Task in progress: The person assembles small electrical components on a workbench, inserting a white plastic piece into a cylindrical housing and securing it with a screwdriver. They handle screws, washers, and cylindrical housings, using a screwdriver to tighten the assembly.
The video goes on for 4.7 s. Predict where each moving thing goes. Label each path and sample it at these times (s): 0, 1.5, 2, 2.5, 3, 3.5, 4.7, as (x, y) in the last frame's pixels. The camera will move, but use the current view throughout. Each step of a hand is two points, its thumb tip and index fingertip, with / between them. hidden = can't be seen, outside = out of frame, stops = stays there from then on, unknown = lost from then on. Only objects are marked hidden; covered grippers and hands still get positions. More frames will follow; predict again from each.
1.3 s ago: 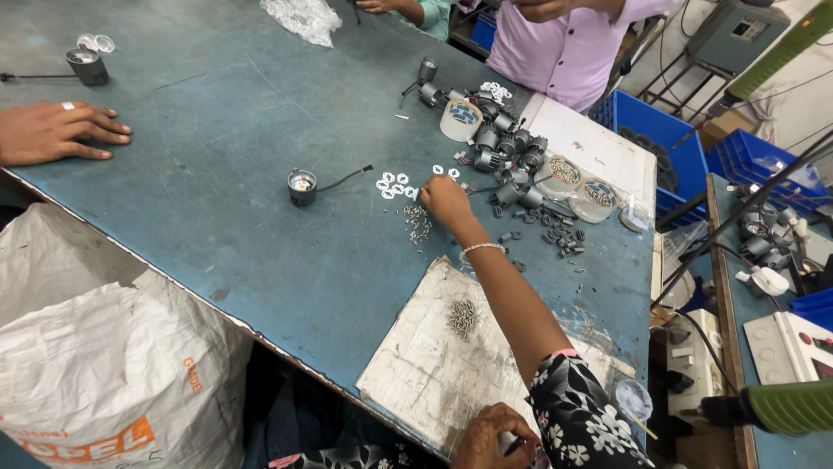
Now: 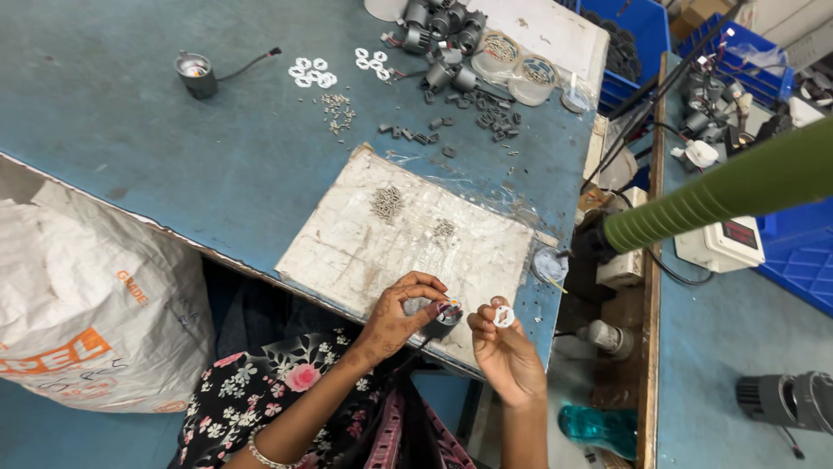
white plastic ring holder: (504, 317) (450, 301) (449, 299) (447, 296) (446, 300) (451, 300) (455, 305)
left hand: (444, 312)/(446, 305) (437, 311)/(441, 305) (439, 308)/(442, 304) (438, 301)/(435, 296) (443, 307)/(437, 300) (445, 307)/(440, 298) (449, 313)/(446, 284)
right hand: (500, 326)/(497, 307) (456, 301)/(450, 289) (455, 299)/(449, 288) (458, 310)/(454, 296) (459, 312)/(454, 301) (456, 309)/(455, 305) (464, 323)/(467, 312)

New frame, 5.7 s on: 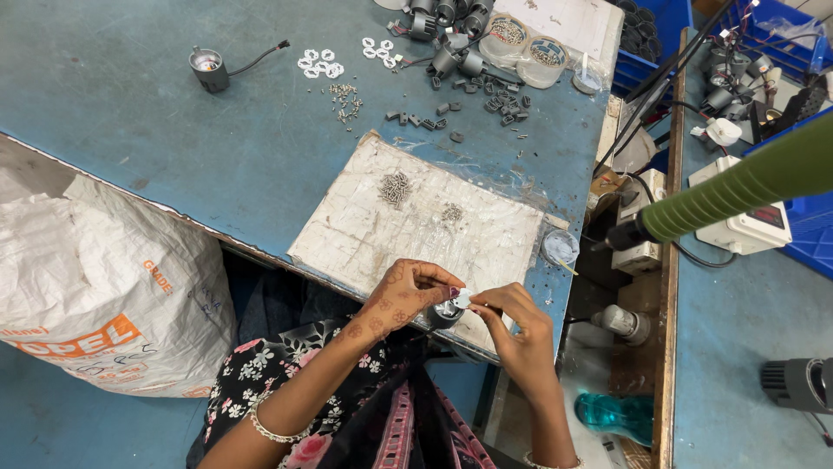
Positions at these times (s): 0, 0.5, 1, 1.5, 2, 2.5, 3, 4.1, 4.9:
white plastic ring holder: (463, 297) (466, 308) (466, 301) (465, 297) (463, 298) (460, 267) (469, 264) stops
grey cylindrical housing with black cable: (445, 314) (447, 318) (448, 319) (448, 321) (449, 326) (459, 274) stops
thin yellow applicator stick: (566, 266) (566, 266) (566, 266) (566, 266) (566, 266) (566, 266) (566, 266) (575, 256) (578, 253)
left hand: (456, 294)/(460, 287) (460, 303)/(465, 298) (459, 304)/(467, 290) (458, 300)/(461, 287) (457, 302)/(458, 296) (453, 273)/(456, 264) (463, 267)/(463, 260) stops
right hand: (475, 308)/(476, 300) (475, 316)/(477, 304) (475, 309)/(473, 302) (473, 304)/(471, 296) (430, 348)/(454, 300) (451, 292)/(459, 249) (478, 271)/(475, 262) (576, 259)/(578, 256) (587, 252)/(582, 247)

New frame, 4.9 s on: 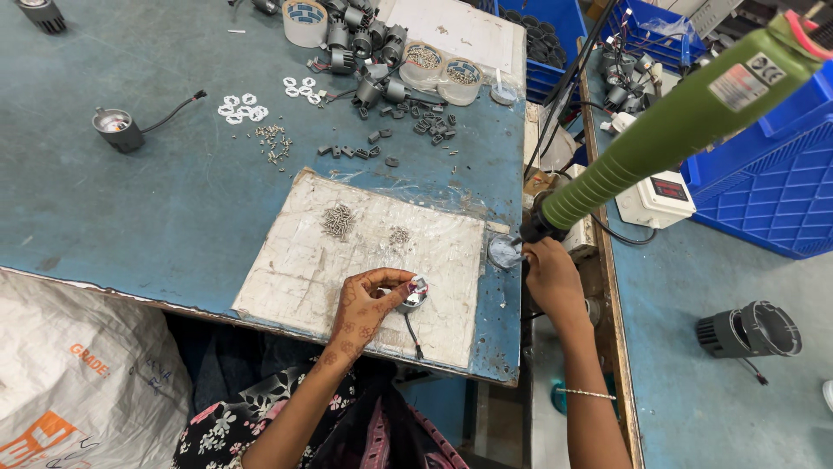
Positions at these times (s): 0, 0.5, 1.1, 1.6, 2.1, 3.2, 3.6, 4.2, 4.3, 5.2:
thin yellow applicator stick: (521, 257) (525, 266) (526, 264) (434, 287) (428, 291) (422, 296) (429, 285) (424, 298) (425, 298) (509, 267)
right hand: (530, 254)/(525, 250) (536, 265)/(533, 260) (540, 266)/(535, 263) (453, 300)/(452, 292) (439, 308)/(441, 301) (438, 314)/(438, 305) (447, 295)/(446, 287) (441, 312)/(440, 306) (442, 312)/(442, 305) (518, 279)/(516, 273)

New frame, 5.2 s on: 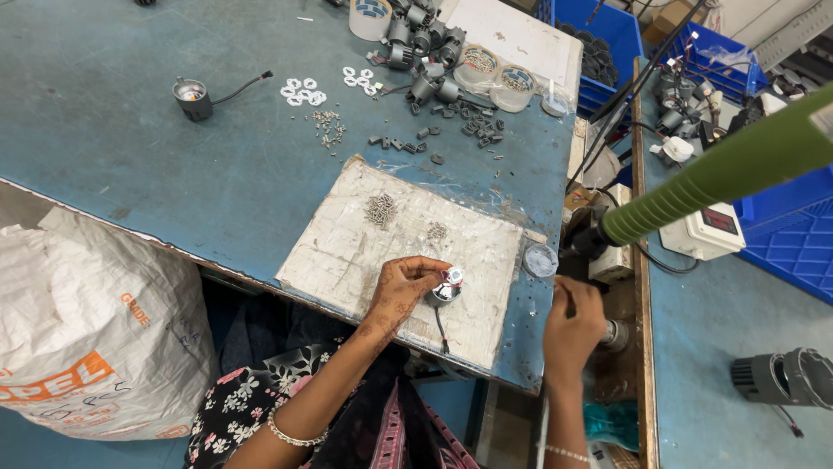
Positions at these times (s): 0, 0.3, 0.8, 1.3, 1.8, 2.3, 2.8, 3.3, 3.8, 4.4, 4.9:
left hand: (443, 277)/(449, 269) (443, 279)/(449, 270) (442, 280)/(447, 272) (443, 279)/(448, 272) (441, 281)/(446, 274) (440, 283)/(445, 273) (438, 293)/(447, 275) (434, 299)/(442, 286) (437, 295)/(438, 282) (440, 292)/(442, 277) (447, 284)/(442, 279)
right hand: (558, 287)/(556, 281) (558, 277)/(555, 270) (466, 290)/(462, 272) (466, 288)/(461, 274) (464, 288)/(459, 275) (464, 291)/(460, 277) (470, 291)/(462, 280) (466, 291)/(457, 281) (458, 300)/(459, 284) (460, 294)/(461, 284) (468, 287)/(462, 284)

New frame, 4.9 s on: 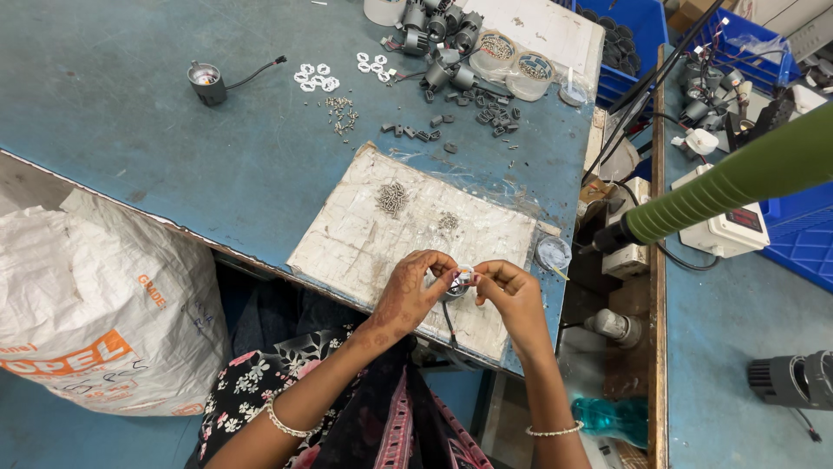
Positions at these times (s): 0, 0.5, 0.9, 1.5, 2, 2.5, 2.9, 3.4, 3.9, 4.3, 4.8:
white plastic ring holder: (466, 275) (465, 274) (465, 274) (466, 275) (464, 279) (459, 283) (457, 283) (458, 280) (453, 279) (471, 292) (473, 306)
grey cylindrical housing with black cable: (456, 287) (454, 287) (457, 286) (453, 284) (450, 282) (450, 287) (451, 286) (453, 284) (450, 283) (469, 292) (472, 311)
left hand: (457, 275)/(452, 271) (455, 273)/(449, 271) (460, 274)/(451, 275) (460, 277)/(455, 274) (460, 309)/(448, 253) (455, 306)/(452, 270) (450, 309)/(452, 279) (447, 305)/(449, 286) (448, 305)/(456, 282) (462, 317)/(466, 294) (460, 337)/(457, 313)
right hand: (477, 279)/(472, 276) (477, 276)/(469, 273) (474, 278)/(471, 275) (474, 278)/(472, 279) (470, 282)/(469, 284) (461, 284)/(466, 282) (463, 284)/(467, 284) (464, 286)/(469, 283) (465, 277)/(470, 278) (464, 324)/(459, 320) (458, 347)/(455, 339)

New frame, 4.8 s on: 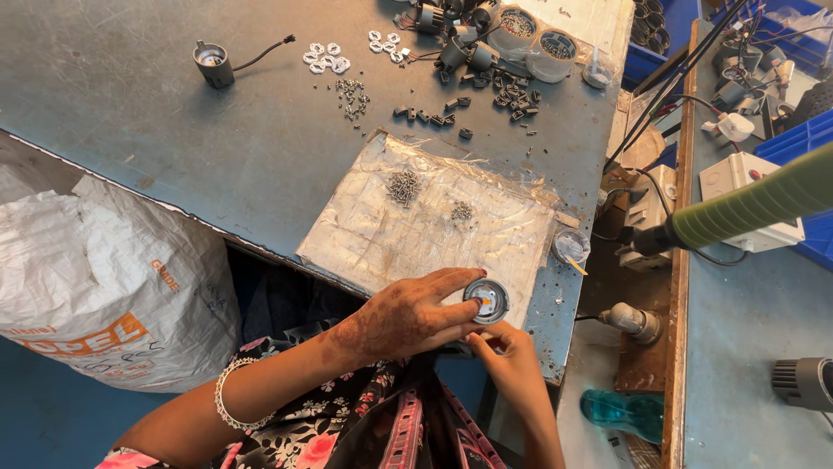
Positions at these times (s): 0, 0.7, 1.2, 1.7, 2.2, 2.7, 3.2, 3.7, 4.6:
white plastic ring holder: (485, 302) (459, 300) (455, 302) (451, 292) (464, 299) (466, 318) (476, 330) (464, 311) hidden
grey cylindrical housing with black cable: (484, 304) (458, 301) (456, 303) (449, 294) (462, 304) (463, 319) (474, 331) (467, 312) (475, 324)
left hand: (471, 333)/(469, 308) (454, 327)/(457, 296) (456, 328)/(452, 301) (452, 316)/(447, 294) (467, 333)/(458, 305) (463, 349)/(462, 318) (471, 365)/(471, 330) (458, 339)/(462, 312) (455, 324)/(457, 314)
right hand: (469, 338)/(466, 329) (456, 323)/(462, 285) (448, 324)/(458, 291) (452, 329)/(465, 311) (469, 336)/(465, 332) (469, 348)/(462, 338) (476, 351)/(471, 328) (458, 334)/(466, 288) (454, 339)/(468, 298)

